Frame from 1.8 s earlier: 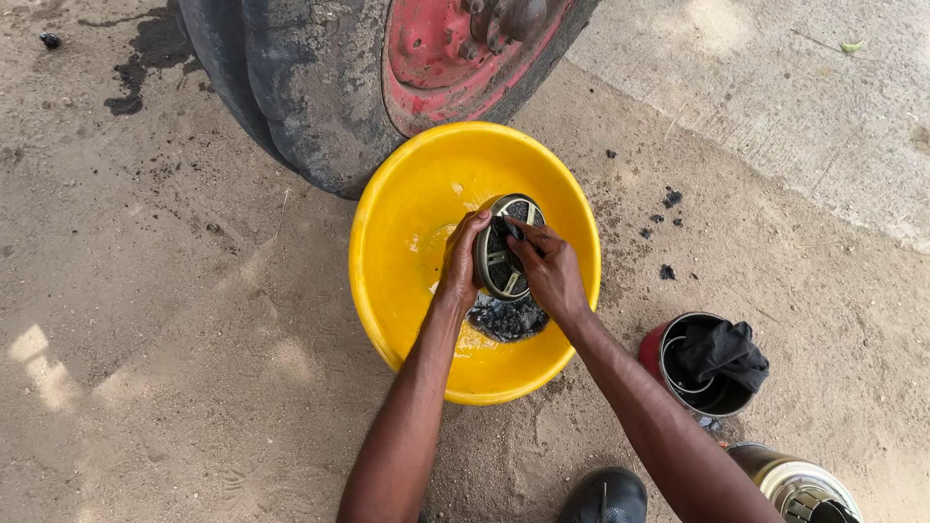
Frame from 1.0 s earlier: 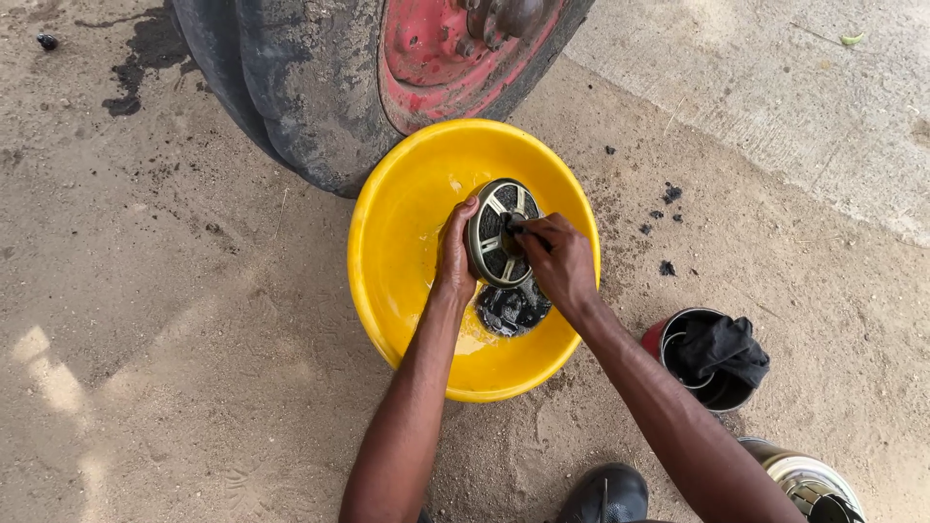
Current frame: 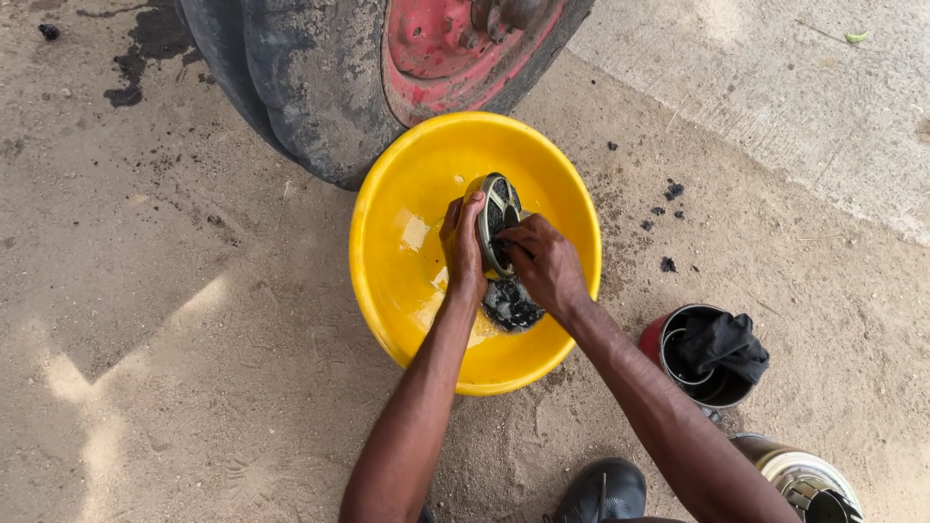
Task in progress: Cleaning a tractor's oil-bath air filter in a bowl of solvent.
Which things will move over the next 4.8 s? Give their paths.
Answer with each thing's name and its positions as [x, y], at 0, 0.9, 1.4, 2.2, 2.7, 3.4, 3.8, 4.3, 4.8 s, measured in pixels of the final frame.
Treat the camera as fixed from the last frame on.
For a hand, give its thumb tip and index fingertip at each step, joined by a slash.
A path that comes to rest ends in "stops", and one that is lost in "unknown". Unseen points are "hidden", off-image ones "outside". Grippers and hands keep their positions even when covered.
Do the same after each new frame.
round metal mesh air filter element: [497, 224] [483, 229] [487, 215] [488, 222] [492, 229] [511, 228] stops
small black cleaning rag: [504, 247] [536, 265] [500, 250] [499, 267] [520, 295] [552, 180] [556, 184] [575, 194] [558, 199]
left hand: [473, 198]/[480, 194] [441, 203]/[455, 199] [437, 191]/[464, 184] [446, 189]/[463, 184] [458, 202]/[471, 197] [493, 203]/[507, 191] [508, 204]/[522, 191] [508, 203]/[521, 195] [516, 207]/[523, 201]
right hand: [511, 247]/[502, 238] [536, 281]/[532, 266] [510, 263]/[499, 253] [505, 284]/[502, 275] [525, 295]/[509, 287] [551, 186]/[553, 182] [561, 178]/[565, 172] [574, 187]/[570, 184] [550, 189]/[555, 186]

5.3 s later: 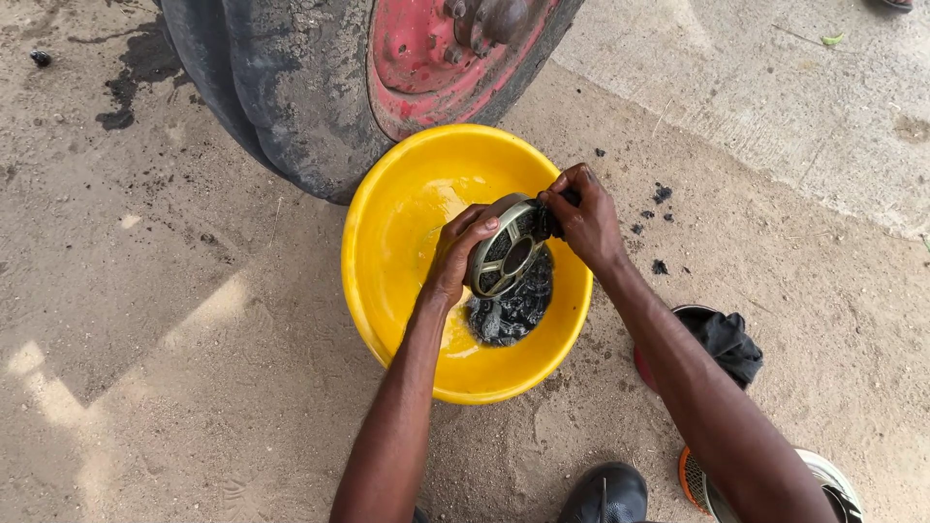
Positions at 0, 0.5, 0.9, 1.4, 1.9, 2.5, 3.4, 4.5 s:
round metal mesh air filter element: [506, 247] [505, 245] [497, 236] [485, 231] [488, 229] [500, 237] [487, 225] [483, 233]
small black cleaning rag: [551, 215] [549, 213] [541, 244] [523, 287] [502, 296] [477, 233] [480, 252] [516, 307]
left hand: [493, 223]/[503, 218] [494, 222]/[504, 215] [475, 218]/[487, 201] [426, 213]/[455, 196] [419, 212]/[459, 201] [463, 219]/[473, 207] [446, 203]/[464, 196] [422, 205]/[451, 196]
right hand: [549, 192]/[555, 194] [549, 191]/[554, 190] [554, 222]/[553, 222] [515, 302]/[526, 261] [506, 317]/[501, 286] [480, 242]/[477, 238] [486, 259]/[491, 249] [519, 307]/[506, 281]

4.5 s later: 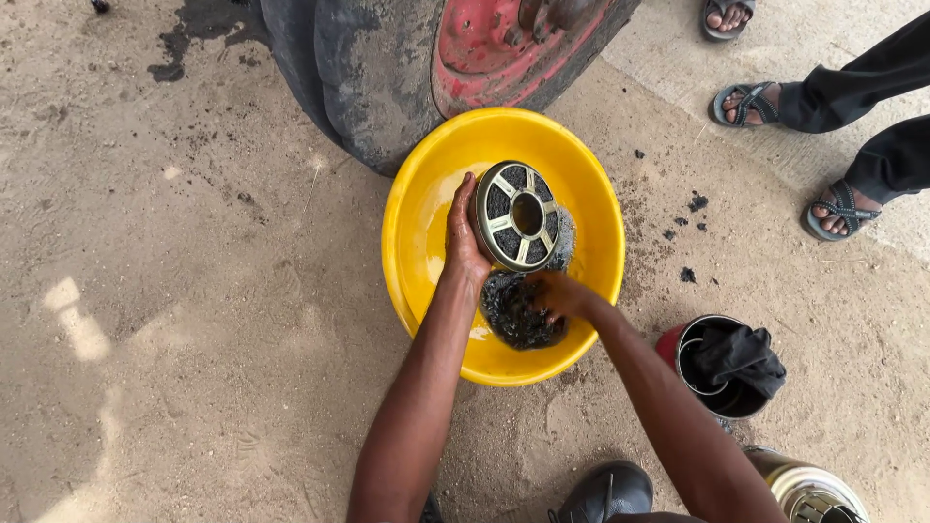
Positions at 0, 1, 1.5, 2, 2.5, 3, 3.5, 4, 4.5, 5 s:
round metal mesh air filter element: [517, 216] [533, 237] [535, 231] [512, 221] [504, 218] [510, 222] [512, 210] [503, 206] [501, 211] [516, 213]
small black cleaning rag: [530, 301] [512, 177] [569, 154] [532, 294] [530, 303] [531, 229] [536, 200] [548, 264] [562, 281] [526, 154]
left hand: [465, 179]/[491, 177] [485, 199]/[513, 196] [478, 194]/[505, 195] [450, 189]/[489, 182] [445, 195]/[468, 185] [466, 203]/[488, 193] [450, 198]/[482, 185] [439, 193]/[471, 181] [452, 194]/[478, 183] [459, 197]/[490, 185]
right hand: [534, 301]/[525, 275] [530, 222]/[516, 191] [573, 156]/[570, 162] [541, 316]/[535, 276] [529, 311]/[530, 280] [518, 237]/[512, 227] [550, 203]/[534, 196] [544, 282]/[555, 239] [546, 243]/[536, 252] [537, 177]/[536, 169]

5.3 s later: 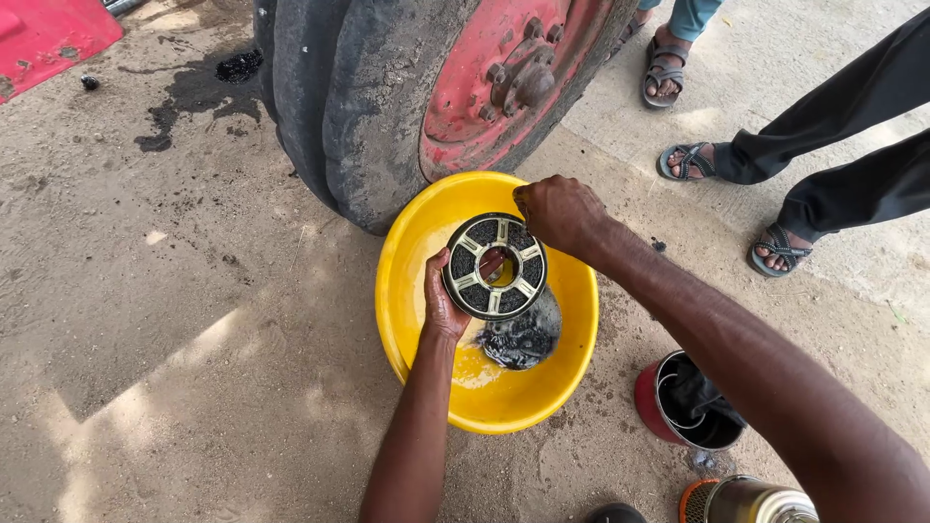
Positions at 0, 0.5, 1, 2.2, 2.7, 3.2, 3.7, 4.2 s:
round metal mesh air filter element: [494, 267] [486, 257] [571, 203] [444, 236] [471, 244] hidden hidden outside
small black cleaning rag: [522, 199] [551, 187] stops
left hand: [443, 252]/[474, 237] [476, 241]/[473, 229] [480, 205]/[463, 185] [369, 194]/[391, 237] [363, 209]/[384, 189] outside outside outside
right hand: [533, 217]/[527, 212] [525, 276]/[536, 267] [614, 156]/[568, 203] [427, 285]/[472, 240] [495, 239]/[483, 253] unknown

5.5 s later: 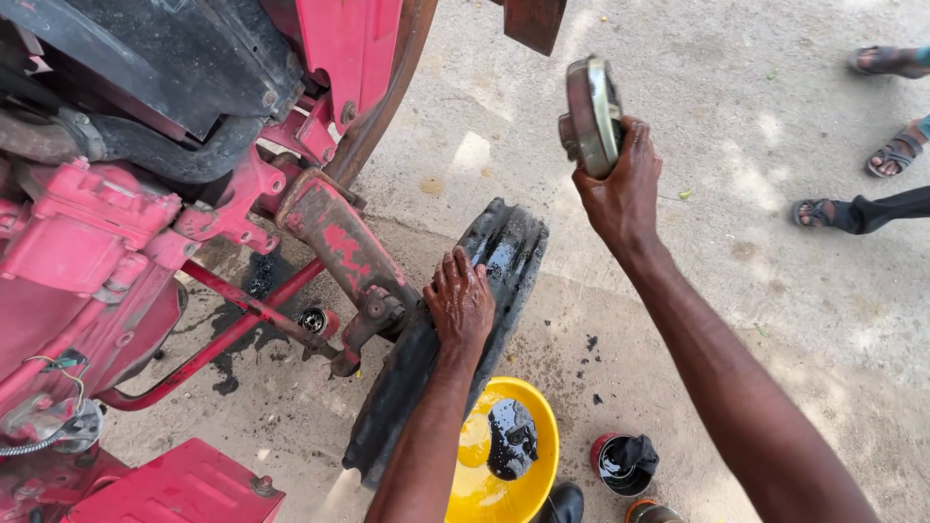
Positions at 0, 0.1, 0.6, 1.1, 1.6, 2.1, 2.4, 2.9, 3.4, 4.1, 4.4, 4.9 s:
round metal mesh air filter element: [593, 116] [577, 151] [619, 115] [624, 109] [564, 153] [512, 220] [594, 99] [623, 87] [629, 87] [541, 178] [518, 219] [569, 253]
right hand: [578, 172]/[607, 131] [565, 188]/[583, 164] [593, 163]/[618, 125] [603, 137]/[630, 120] [560, 157]/[558, 137] [517, 221]/[529, 188] [569, 151]/[589, 127] [582, 143]/[617, 108] [579, 143]/[618, 94] [552, 207]/[562, 168] [507, 224]/[525, 181] [593, 273]/[585, 253]

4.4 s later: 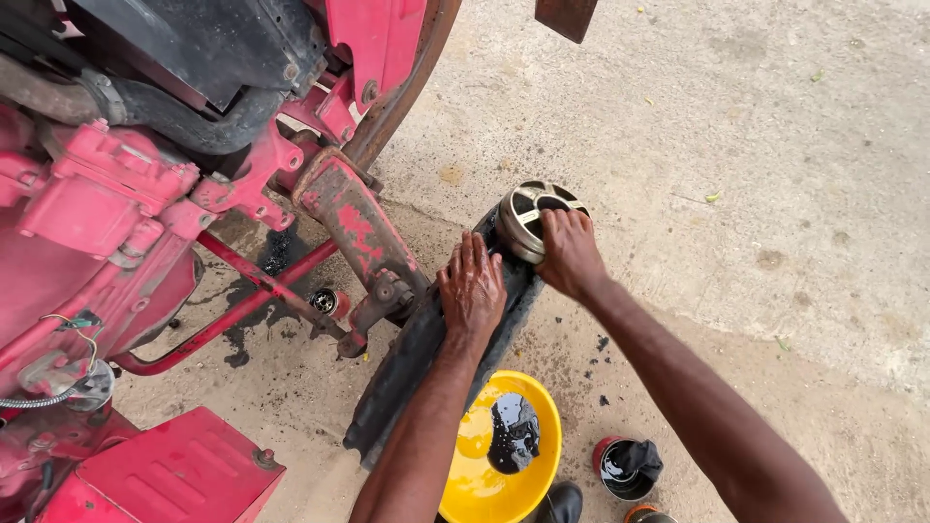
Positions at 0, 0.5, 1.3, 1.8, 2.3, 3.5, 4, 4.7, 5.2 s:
round metal mesh air filter element: [541, 219] [590, 257] [563, 398] [578, 421] [568, 415] [533, 225] [557, 199] [598, 176] [541, 228]
left hand: [497, 257]/[476, 233] [495, 263]/[477, 245] [533, 389]/[532, 354] [560, 407]/[559, 384] [554, 346]/[558, 324] [507, 271]/[482, 245] stops
right hand: [529, 224]/[551, 181] [613, 279]/[606, 258] [645, 372]/[601, 367] [653, 384]/[618, 382] [642, 400]/[590, 377] [538, 255]/[543, 228] [556, 219]/[570, 199] [567, 219]/[586, 192] [538, 254]/[549, 229]

